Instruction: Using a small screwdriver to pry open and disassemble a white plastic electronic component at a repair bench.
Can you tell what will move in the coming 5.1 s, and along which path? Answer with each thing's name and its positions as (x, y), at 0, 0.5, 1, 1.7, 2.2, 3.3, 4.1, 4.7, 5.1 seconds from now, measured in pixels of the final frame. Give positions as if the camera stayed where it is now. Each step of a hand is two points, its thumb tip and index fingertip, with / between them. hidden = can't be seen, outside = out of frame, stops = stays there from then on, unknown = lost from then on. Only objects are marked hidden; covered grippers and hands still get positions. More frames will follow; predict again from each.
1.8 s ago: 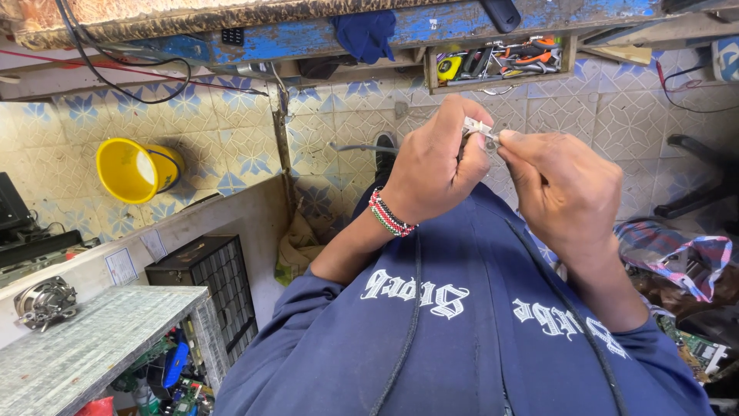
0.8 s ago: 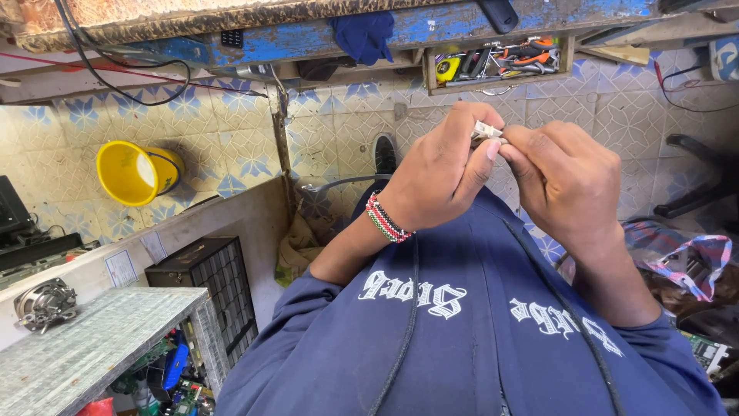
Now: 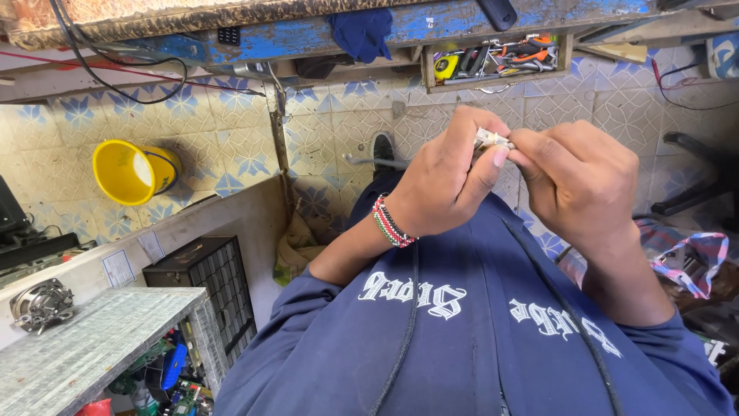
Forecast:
white plastic electronic component with ribbon cable: (491, 139) (494, 144) (494, 147) (491, 145) (495, 147) (484, 145) (432, 123) (443, 112) (442, 110)
small screwdriver: hidden hidden hidden hidden hidden (513, 151) (513, 172) (509, 172) (485, 174)
left hand: (497, 153)/(498, 132) (501, 157)/(501, 136) (497, 156)/(498, 138) (499, 160)/(499, 137) (499, 158)/(502, 141) (491, 154)/(507, 133) (461, 121)/(476, 74) (437, 116)/(461, 80) (433, 106)/(452, 98)
right hand: (515, 149)/(513, 138) (519, 152)/(512, 146) (523, 144)/(519, 154) (517, 154)/(514, 148) (516, 150)/(524, 154) (518, 152)/(512, 134) (503, 176)/(506, 149) (499, 183)/(501, 150) (497, 182)/(476, 160)

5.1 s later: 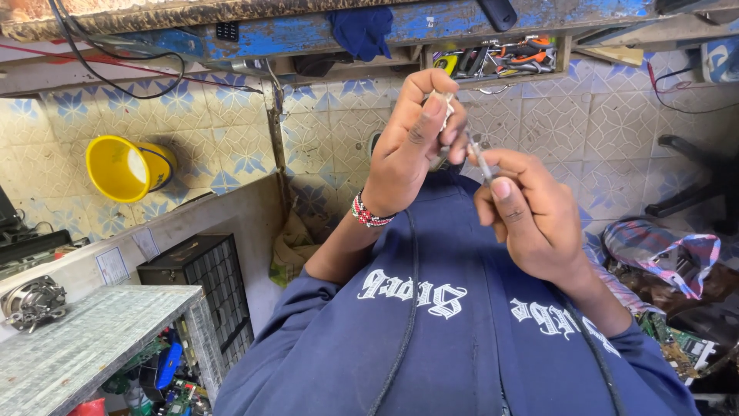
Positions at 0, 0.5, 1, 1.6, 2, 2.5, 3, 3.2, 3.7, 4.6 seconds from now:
white plastic electronic component with ribbon cable: (445, 107) (441, 125) (451, 136) (455, 143) (456, 148) (454, 149) (451, 158) (454, 165) (461, 158) (462, 151)
small screwdriver: (487, 172) (475, 190) (477, 189) (473, 185) (473, 182) (479, 197) (485, 209) (487, 211) (486, 200) (490, 194)
left hand: (437, 104)/(455, 95) (420, 97)/(464, 115) (430, 107)/(466, 114) (424, 112)/(463, 128) (425, 115)/(463, 133) (426, 112)/(466, 141) (478, 177)/(476, 141) (478, 183)/(477, 153) (484, 170)/(480, 152) (485, 162)/(484, 137)
right hand: (500, 181)/(478, 159) (487, 178)/(452, 199) (490, 178)/(464, 200) (487, 187)/(461, 204) (486, 193)/(463, 206) (494, 191)/(470, 223) (498, 197)/(479, 229) (501, 202)/(484, 237) (500, 201)/(473, 224) (503, 200)/(478, 213)

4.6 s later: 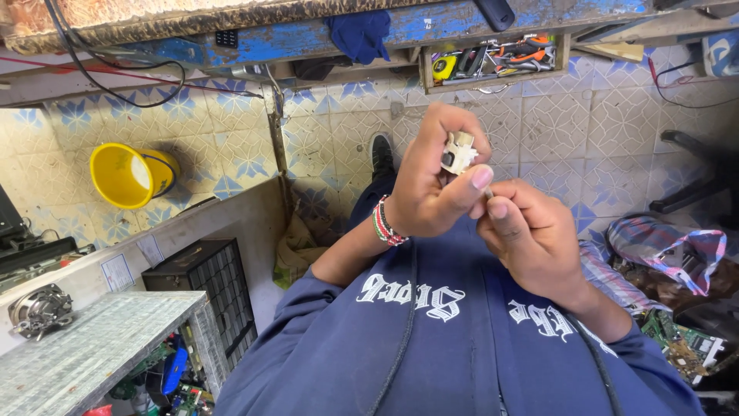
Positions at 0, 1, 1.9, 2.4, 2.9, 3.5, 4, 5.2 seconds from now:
white plastic electronic component with ribbon cable: (458, 153) (452, 119) (517, 144) (516, 130) (490, 133) (463, 110) (456, 113) (469, 137)
small screwdriver: (488, 194) (531, 173) (574, 138) (565, 137) (528, 153) (513, 182) (499, 157) (507, 177)
left hand: (481, 162)/(480, 138) (446, 115)/(477, 121) (515, 163)/(505, 168) (508, 144)/(524, 162) (497, 138)/(518, 124) (458, 111)/(489, 102) (469, 129)/(484, 102) (498, 146)/(493, 123)
right hand: (501, 200)/(477, 214) (520, 187)/(506, 171) (551, 147)/(538, 151) (576, 150)/(536, 127) (530, 166)/(520, 117) (486, 182)/(494, 147) (505, 165)/(503, 142) (495, 169)/(509, 137)

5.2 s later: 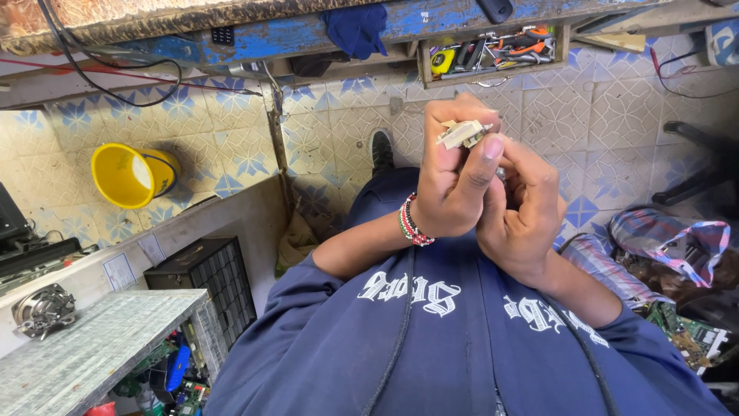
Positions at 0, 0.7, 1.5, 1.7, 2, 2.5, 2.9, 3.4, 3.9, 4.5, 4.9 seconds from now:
white plastic electronic component with ribbon cable: (463, 134) (465, 127) (472, 149) (475, 149) (471, 149) (467, 149) (472, 151) (471, 163) (466, 159) (464, 172) (467, 151)
small screwdriver: (502, 173) (492, 163) (506, 167) (512, 172) (512, 177) (508, 175) (505, 174) (511, 185) (503, 186) (498, 191) (504, 179)
left hand: (491, 142)/(486, 119) (437, 120)/(479, 120) (497, 167)/(501, 139) (498, 170)/(499, 139) (495, 167)/(495, 139) (484, 158)/(488, 134) (490, 164)/(488, 136) (497, 180)/(493, 163) (494, 168)/(491, 158) (475, 190)/(502, 175) (467, 178)/(496, 142)
right hand: (490, 166)/(503, 133) (496, 172)/(499, 147) (521, 185)/(505, 164) (522, 184)/(509, 164) (512, 187)/(516, 165) (499, 180)/(500, 153) (508, 183)/(506, 164) (527, 195)/(502, 187) (511, 190)/(504, 188) (505, 204)/(497, 191) (506, 180)/(510, 169)

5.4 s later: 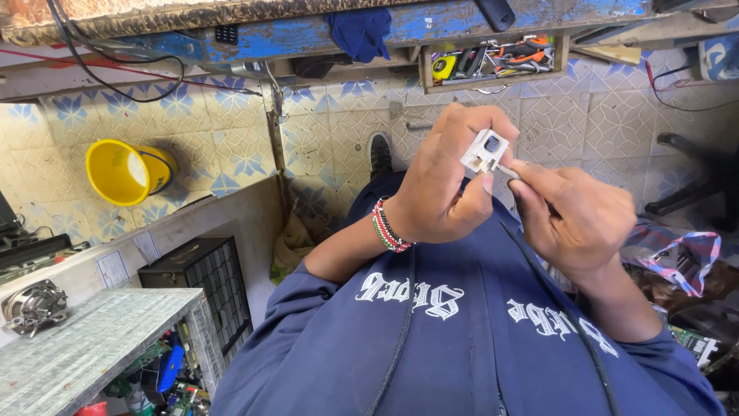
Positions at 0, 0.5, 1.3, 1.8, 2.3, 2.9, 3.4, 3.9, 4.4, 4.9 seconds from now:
white plastic electronic component with ribbon cable: (485, 151) (489, 158) (477, 128) (473, 126) (478, 128) (469, 125) (439, 103) (453, 110) (466, 105) (467, 117)
small screwdriver: (509, 173) (519, 175) (523, 167) (492, 150) (493, 150) (486, 149) (476, 135) (490, 149) (481, 124) (484, 131)
left hand: (488, 170)/(507, 138) (495, 178)/(511, 158) (470, 132)/(497, 117) (468, 139)/(493, 110) (470, 140)/(497, 116) (471, 140)/(488, 112) (435, 108)/(459, 93) (452, 120)/(465, 94) (464, 121)/(474, 90) (464, 135)/(477, 94)
right hand: (520, 182)/(515, 164) (528, 179)/(531, 168) (516, 168)/(518, 149) (511, 171)/(507, 146) (514, 172)/(508, 148) (507, 173)/(502, 147) (499, 165)/(491, 145) (494, 163)/(485, 135) (494, 158)/(489, 132) (514, 158)/(490, 135)

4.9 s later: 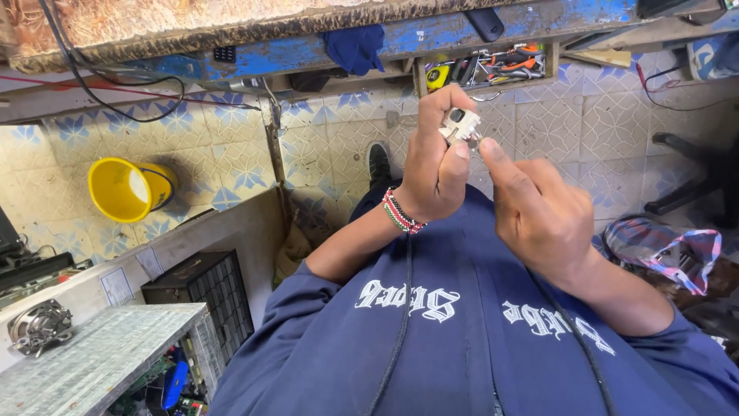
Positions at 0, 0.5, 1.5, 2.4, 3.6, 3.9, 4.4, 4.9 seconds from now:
white plastic electronic component with ribbon cable: (460, 126) (466, 118) (482, 154) (468, 150) (475, 150) (477, 156) (477, 173) (478, 176)
small screwdriver: (477, 139) (487, 131) (503, 163) (496, 164) (520, 182) (524, 187) (495, 189) (501, 192)
left hand: (457, 144)/(469, 104) (463, 139)/(480, 102) (488, 178)/(503, 150) (459, 163)/(489, 156) (492, 175)/(494, 149) (489, 180)/(496, 153) (488, 199)/(487, 179) (498, 201)/(491, 176)
right hand: (508, 164)/(482, 143) (515, 159)/(500, 138) (538, 181)/(518, 167) (525, 191)/(506, 162) (528, 195)/(521, 158) (532, 202)/(514, 172) (527, 212)/(508, 184) (539, 200)/(516, 202)

